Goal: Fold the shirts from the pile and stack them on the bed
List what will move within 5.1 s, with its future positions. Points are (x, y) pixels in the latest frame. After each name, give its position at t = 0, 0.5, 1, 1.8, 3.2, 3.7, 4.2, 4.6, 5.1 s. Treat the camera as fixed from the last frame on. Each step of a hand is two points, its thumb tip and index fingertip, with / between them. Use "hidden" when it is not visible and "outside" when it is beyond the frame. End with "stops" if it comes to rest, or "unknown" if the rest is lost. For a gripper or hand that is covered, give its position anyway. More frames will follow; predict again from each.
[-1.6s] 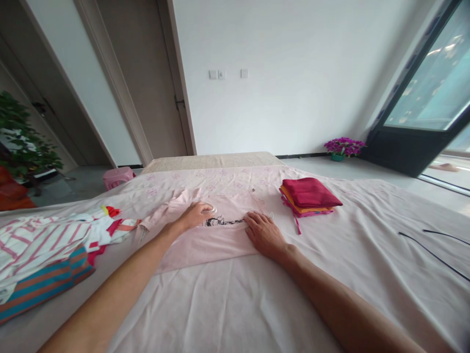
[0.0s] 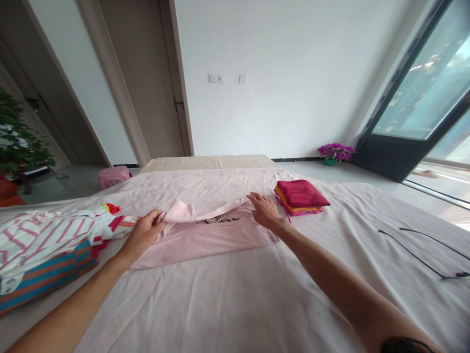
light pink T-shirt with black print: (207, 229) (206, 229) (210, 234) (202, 234) (200, 235) (199, 235) (205, 234) (204, 236) (209, 236)
left hand: (168, 222)/(165, 223) (166, 221)/(165, 222) (157, 238)/(160, 234) (135, 258)/(150, 245) (134, 244)/(144, 238) (128, 251)/(147, 246) (185, 236)/(187, 219) (184, 239)/(184, 219) (181, 243)/(191, 227)
right hand: (255, 210)/(247, 197) (244, 198)/(240, 198) (264, 210)/(255, 212) (217, 242)/(208, 230) (195, 237)/(184, 236) (202, 252)/(188, 248) (223, 245)/(213, 232) (239, 239)/(225, 238) (245, 221)/(239, 212)

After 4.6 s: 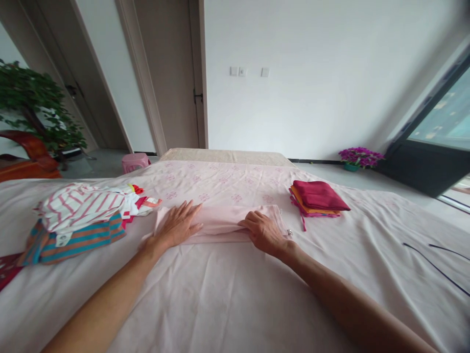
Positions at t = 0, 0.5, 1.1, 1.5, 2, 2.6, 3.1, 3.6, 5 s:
light pink T-shirt with black print: (219, 224) (223, 224) (218, 223) (216, 224) (213, 223) (212, 222) (216, 224) (218, 226) (206, 223)
left hand: (200, 224)/(200, 206) (198, 227)/(207, 214) (184, 227)/(179, 212) (161, 225)/(166, 215) (145, 224)/(147, 227) (144, 229)/(143, 232) (150, 238)/(162, 235) (160, 230)/(172, 228) (209, 242)/(217, 237)
right hand: (253, 231)/(239, 228) (260, 214)/(254, 206) (257, 222)/(258, 209) (257, 221)/(258, 209) (258, 221)/(258, 209) (259, 220)/(258, 211) (259, 220)/(258, 211) (255, 221)/(256, 210) (253, 203)/(256, 204)

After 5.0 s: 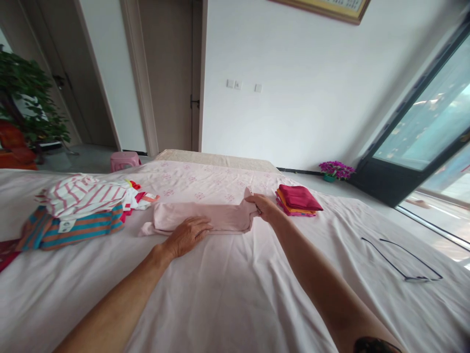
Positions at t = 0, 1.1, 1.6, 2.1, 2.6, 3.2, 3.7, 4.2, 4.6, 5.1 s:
light pink T-shirt with black print: (204, 216) (194, 215) (195, 214) (235, 218) stops
left hand: (208, 232)/(213, 229) (207, 226)/(208, 230) (205, 226)/(207, 229) (176, 211)/(179, 211) (195, 216)/(190, 222) (196, 214)/(190, 218) (201, 205)/(193, 210) (205, 209)/(199, 213) unknown
right hand: (246, 200)/(248, 201) (207, 220)/(204, 207) (225, 213)/(231, 206) (266, 218)/(268, 211) (215, 225)/(212, 216) (208, 224)/(202, 222) (208, 222)/(201, 219) (220, 214)/(215, 212) (240, 219)/(239, 208) (250, 209)/(248, 203)

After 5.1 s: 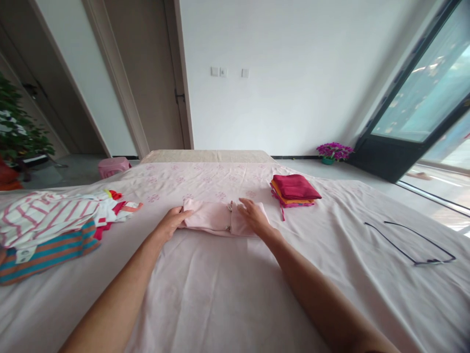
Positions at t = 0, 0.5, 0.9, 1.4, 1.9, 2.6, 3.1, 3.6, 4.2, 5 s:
light pink T-shirt with black print: (223, 218) (225, 219) (217, 216) (203, 217) (199, 214) (202, 213) (202, 217) (204, 225) (211, 226) (207, 227)
left hand: (197, 212)/(195, 212) (189, 213)/(179, 204) (230, 235)/(236, 220) (192, 201)/(199, 204) (191, 207)/(191, 203) (190, 205)/(196, 196) (191, 213)/(191, 204) (189, 221)/(183, 222) (206, 207)/(209, 200) (200, 249)/(200, 224)
right hand: (240, 207)/(238, 200) (256, 220)/(257, 216) (249, 203)/(248, 200) (192, 197)/(196, 191) (204, 228)/(200, 204) (204, 229)/(195, 221) (211, 215)/(207, 206) (216, 215)/(217, 214) (232, 272)/(223, 266) (231, 233)/(225, 220)

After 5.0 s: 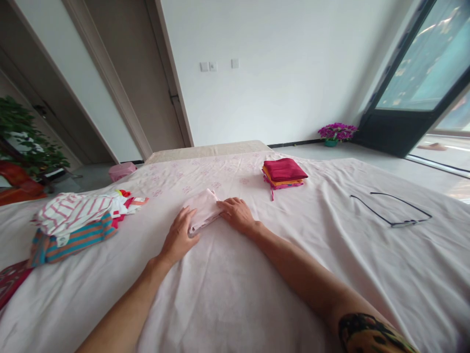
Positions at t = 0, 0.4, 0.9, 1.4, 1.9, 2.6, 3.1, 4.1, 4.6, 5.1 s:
light pink T-shirt with black print: (201, 210) (201, 209) (201, 207) (201, 206) (199, 205) (177, 211) (182, 213) (183, 208) (186, 232) (199, 204)
left hand: (197, 227)/(196, 208) (190, 227)/(200, 213) (195, 222)/(203, 210) (190, 225)/(201, 212) (199, 217)/(203, 208) unknown
right hand: (222, 214)/(218, 204) (220, 207)/(217, 206) (222, 207)/(216, 207) (227, 214)/(219, 213) (220, 221)/(211, 208) (218, 213)/(214, 213) (209, 201)/(208, 192) (197, 192)/(198, 202) (200, 207)/(186, 206) (232, 191)/(235, 186)

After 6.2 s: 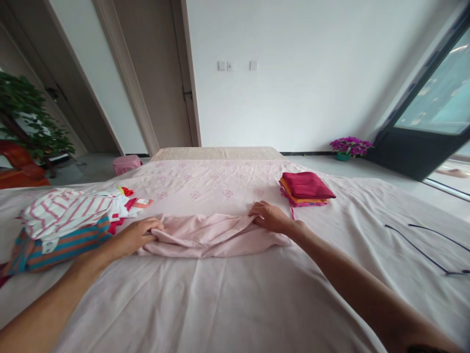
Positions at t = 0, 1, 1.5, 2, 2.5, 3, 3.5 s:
light pink T-shirt with black print: (209, 235) (214, 220) (210, 232) (206, 150) (215, 200) (217, 209) (216, 211)
left hand: (159, 238)/(163, 235) (170, 223)/(171, 224) (163, 228)/(160, 230) unknown
right hand: (259, 221)/(249, 219) (265, 221)/(264, 219) (267, 232)/(267, 232) (277, 149)/(274, 150) (280, 219)/(270, 220) (266, 205)/(256, 202) (251, 208)/(254, 197)

